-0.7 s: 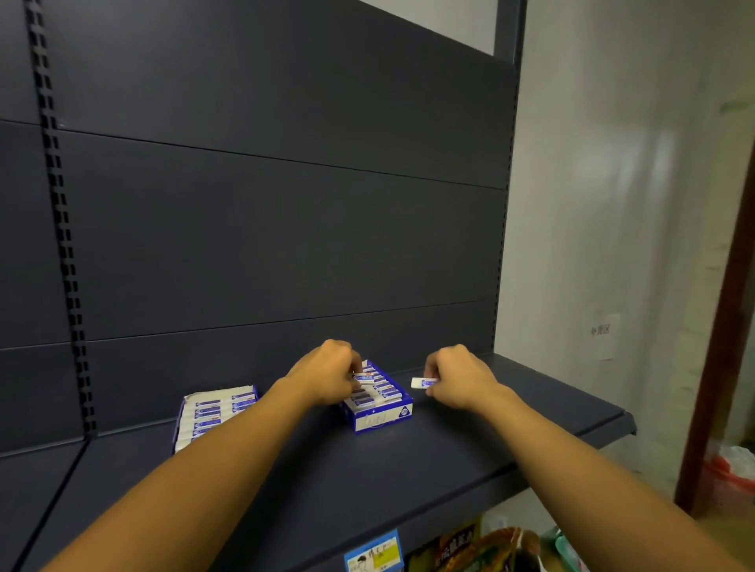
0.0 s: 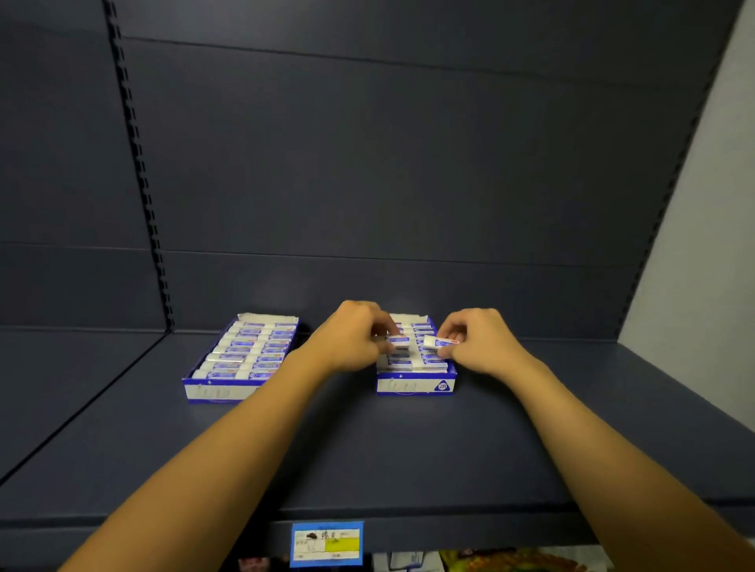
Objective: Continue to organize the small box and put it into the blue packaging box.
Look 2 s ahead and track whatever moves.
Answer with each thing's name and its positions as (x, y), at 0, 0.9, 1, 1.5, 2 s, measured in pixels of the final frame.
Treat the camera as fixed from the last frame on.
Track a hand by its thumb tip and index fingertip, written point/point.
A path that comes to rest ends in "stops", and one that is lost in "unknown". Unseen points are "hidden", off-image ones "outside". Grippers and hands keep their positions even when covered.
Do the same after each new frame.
small white and blue box: (396, 342) (400, 364) (402, 368) stops
left hand: (392, 345)/(396, 332) (397, 370)/(405, 356) (396, 371)/(405, 359) (397, 371)/(407, 360) (386, 349)/(403, 346)
right hand: (439, 356)/(438, 343) (429, 348)/(427, 333) (429, 349)/(427, 333) (433, 354)/(433, 341) (433, 356)/(433, 343)

